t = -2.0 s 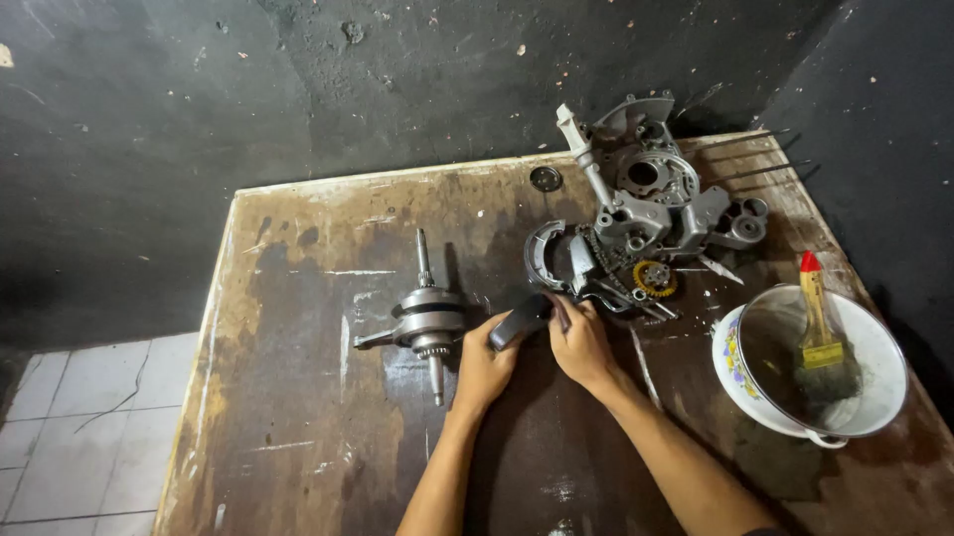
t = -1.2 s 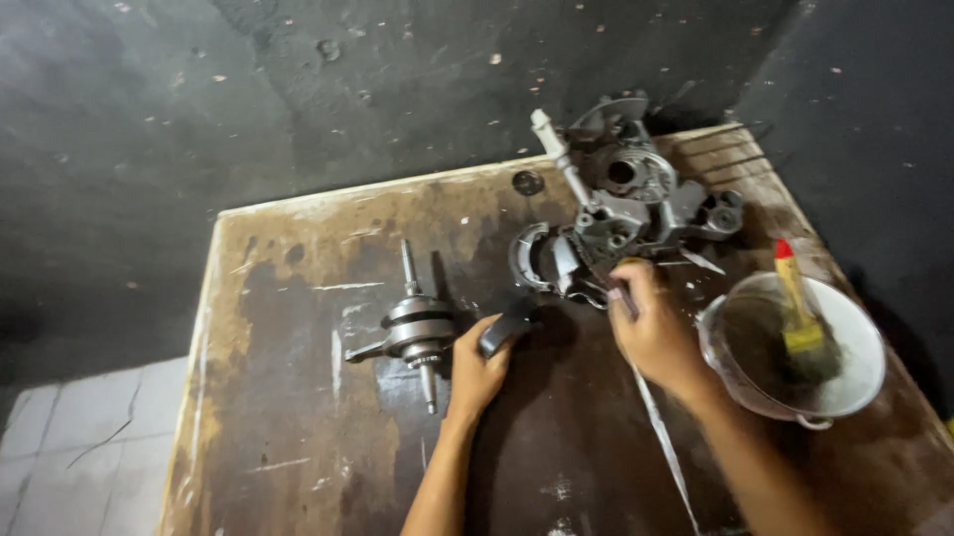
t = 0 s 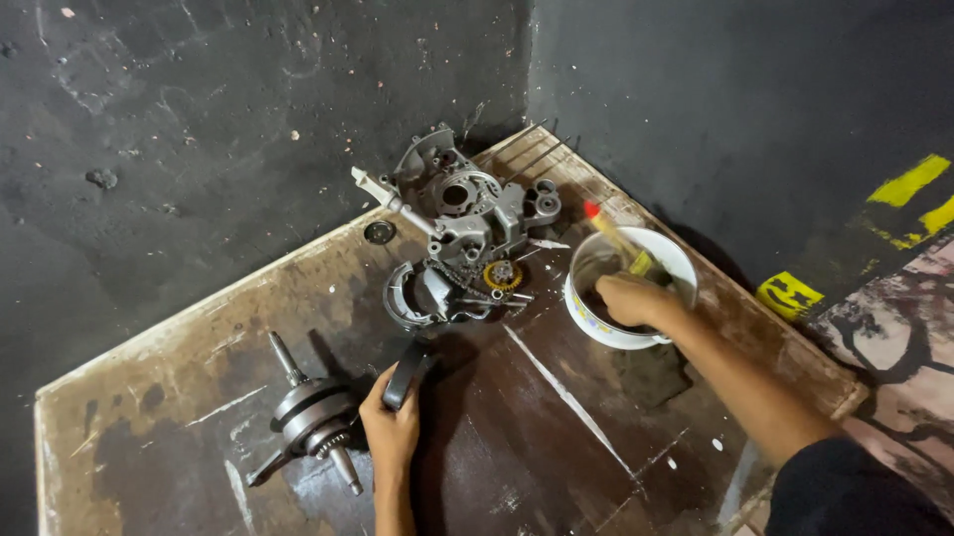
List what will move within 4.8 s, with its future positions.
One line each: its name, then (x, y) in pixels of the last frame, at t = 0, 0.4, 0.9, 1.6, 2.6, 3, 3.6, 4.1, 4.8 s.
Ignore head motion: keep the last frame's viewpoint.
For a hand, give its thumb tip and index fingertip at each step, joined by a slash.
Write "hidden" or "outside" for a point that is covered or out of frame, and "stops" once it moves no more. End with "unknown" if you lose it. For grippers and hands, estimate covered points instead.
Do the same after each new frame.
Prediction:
curved black brake shoe: (408, 371) (409, 374) (405, 373) (400, 366) (391, 378) (396, 394) (391, 380) (384, 383) (383, 382)
reddish-brown sandpaper piece: hidden (619, 275) (683, 204) (540, 256) (387, 337) (377, 354) hidden hidden (395, 351)
left hand: (413, 381)/(405, 365) (413, 386)/(405, 367) (409, 381)/(401, 370) (409, 372)/(405, 367) (394, 397)/(385, 370) (399, 404)/(395, 376) (397, 402)/(389, 371) (394, 393)/(386, 374) (393, 388)/(386, 377)
right hand: (619, 306)/(617, 305) (616, 275)/(623, 272) (710, 193)/(699, 190) (531, 265)/(539, 256) (395, 386)/(389, 342) (396, 415)/(385, 371) (399, 407)/(387, 356) (400, 403)/(386, 363) (405, 385)/(390, 346)

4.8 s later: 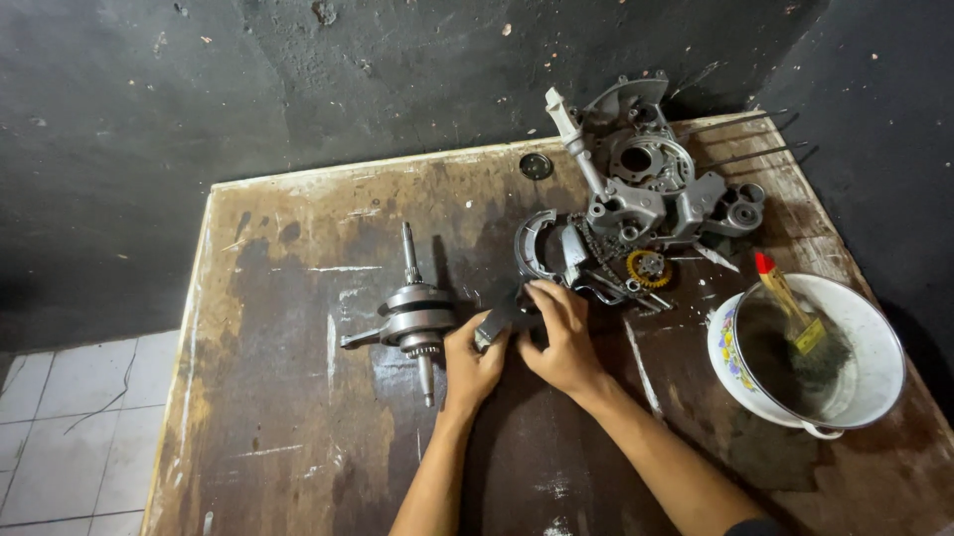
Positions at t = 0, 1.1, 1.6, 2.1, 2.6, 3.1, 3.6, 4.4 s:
reddish-brown sandpaper piece: (526, 296) (529, 309) (534, 309) (545, 310) (551, 316) (550, 314) (548, 308) (548, 306)
right hand: (521, 332)/(525, 289) (528, 329)/(531, 296) (525, 331)/(536, 293) (533, 328)/(539, 295) (537, 326)/(549, 303) (540, 318)/(535, 289) (550, 322)/(538, 297) (550, 313)/(533, 286)

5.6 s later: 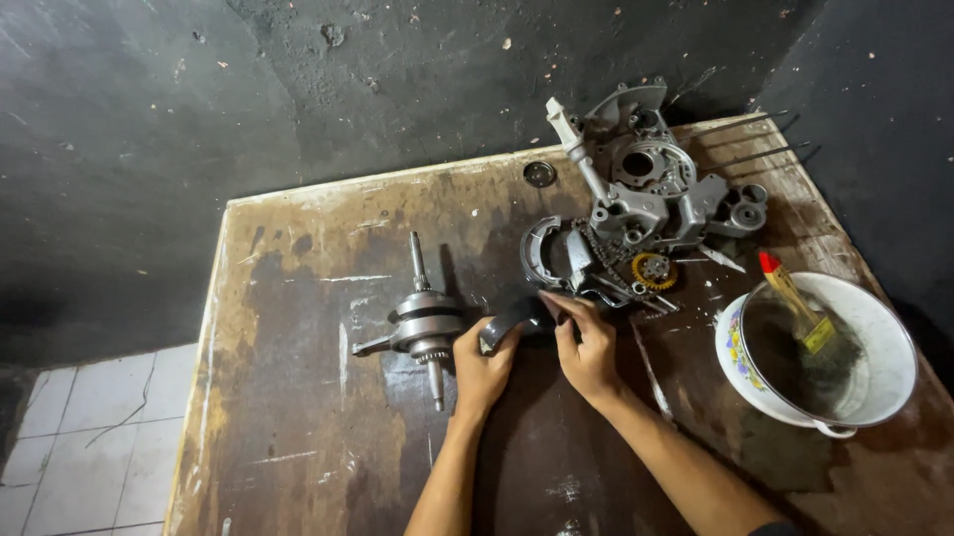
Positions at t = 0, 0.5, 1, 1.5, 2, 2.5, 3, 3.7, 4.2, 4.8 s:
curved black brake shoe: (510, 317) (509, 317) (506, 319) (505, 325) (510, 334) (512, 342) (509, 345) (505, 337) (511, 331) (502, 339)
reddish-brown sandpaper piece: (552, 307) (550, 303) (547, 306) (532, 306) (520, 319) (524, 315) (495, 325) (506, 309) (533, 297) (494, 320)
left hand: (517, 327)/(514, 324) (516, 329)/(513, 324) (515, 327)/(511, 324) (516, 332)/(512, 327) (516, 343)/(513, 333) (515, 350)/(514, 336) (517, 346)/(513, 342) stops
right hand: (563, 314)/(552, 291) (557, 309)/(547, 291) (549, 314)/(544, 304) (549, 317)/(542, 297) (518, 351)/(528, 301) (496, 384)/(505, 335) (504, 379)/(498, 360) (509, 363)/(500, 337) (531, 331)/(526, 305) (506, 368)/(493, 339)

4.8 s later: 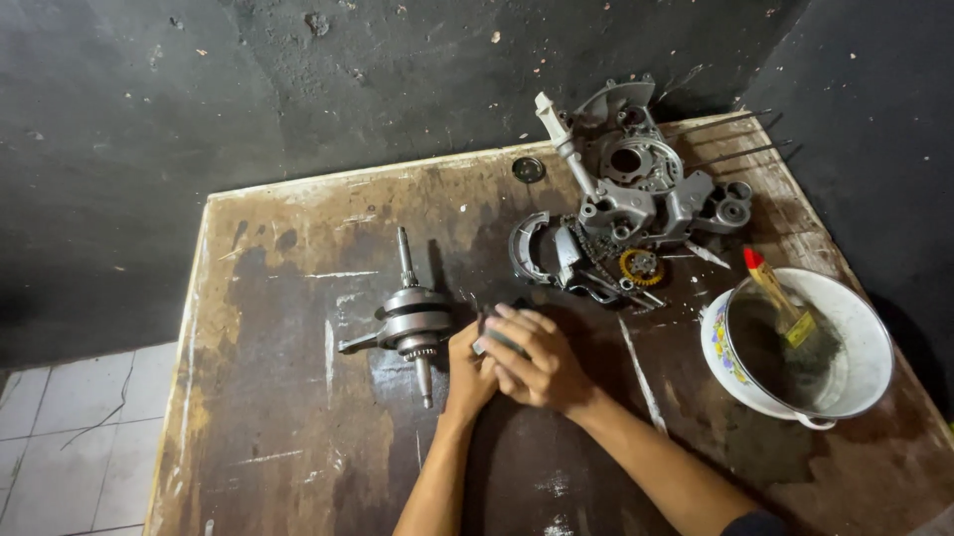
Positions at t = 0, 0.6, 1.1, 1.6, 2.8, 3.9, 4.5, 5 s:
curved black brake shoe: (492, 338) (501, 343) (495, 337) (506, 324) (495, 325) (493, 330) stops
reddish-brown sandpaper piece: (484, 319) (492, 318) (504, 307) (538, 315) (535, 296) (535, 313) (531, 320) (623, 293)
right hand: (496, 367)/(483, 338) (504, 367)/(490, 340) (517, 349)/(506, 317) (534, 326)/(530, 294) (538, 307)/(535, 301) (530, 322)/(529, 302) (538, 325)/(526, 307) (631, 297)/(619, 268)

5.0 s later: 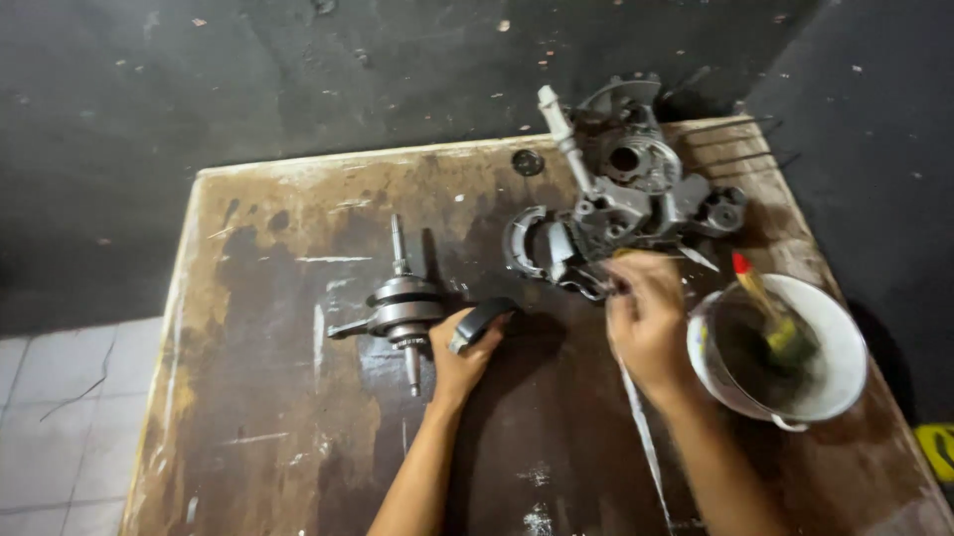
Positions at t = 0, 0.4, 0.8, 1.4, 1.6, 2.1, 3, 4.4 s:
reddish-brown sandpaper piece: (616, 287) (667, 298) (713, 308) (776, 321) (845, 297) (825, 329) hidden (495, 300)
right hand: (622, 291)/(612, 262) (767, 374)/(769, 371) (748, 355)/(734, 347) (773, 332)/(764, 311) (867, 297)/(863, 284) (818, 328)/(833, 312) (605, 280)/(603, 262) (487, 337)/(495, 289)

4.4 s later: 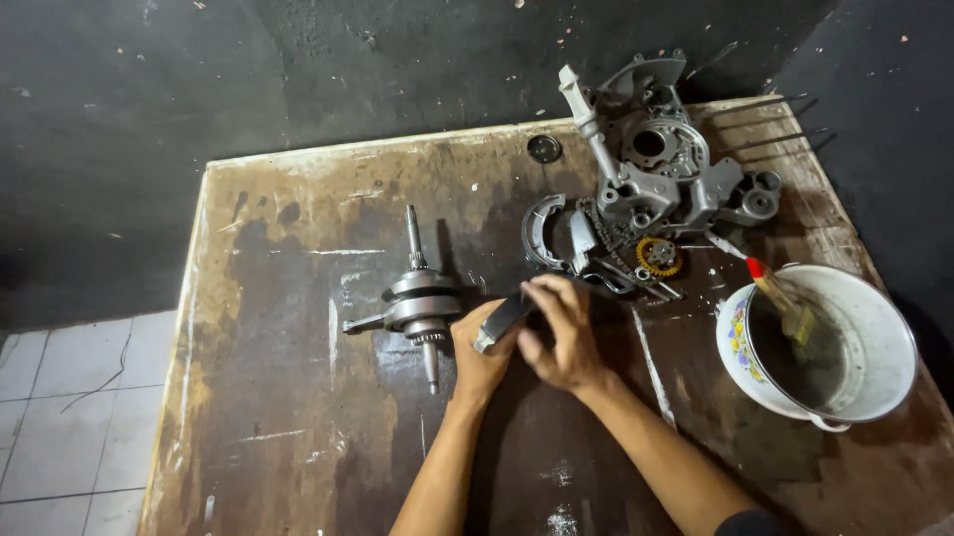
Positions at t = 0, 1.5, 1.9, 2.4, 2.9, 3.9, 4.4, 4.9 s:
right hand: (520, 334)/(528, 284) (515, 347)/(530, 293) (506, 352)/(530, 291) (507, 347)/(537, 286) (503, 349)/(530, 292) (508, 343)/(532, 283) stops

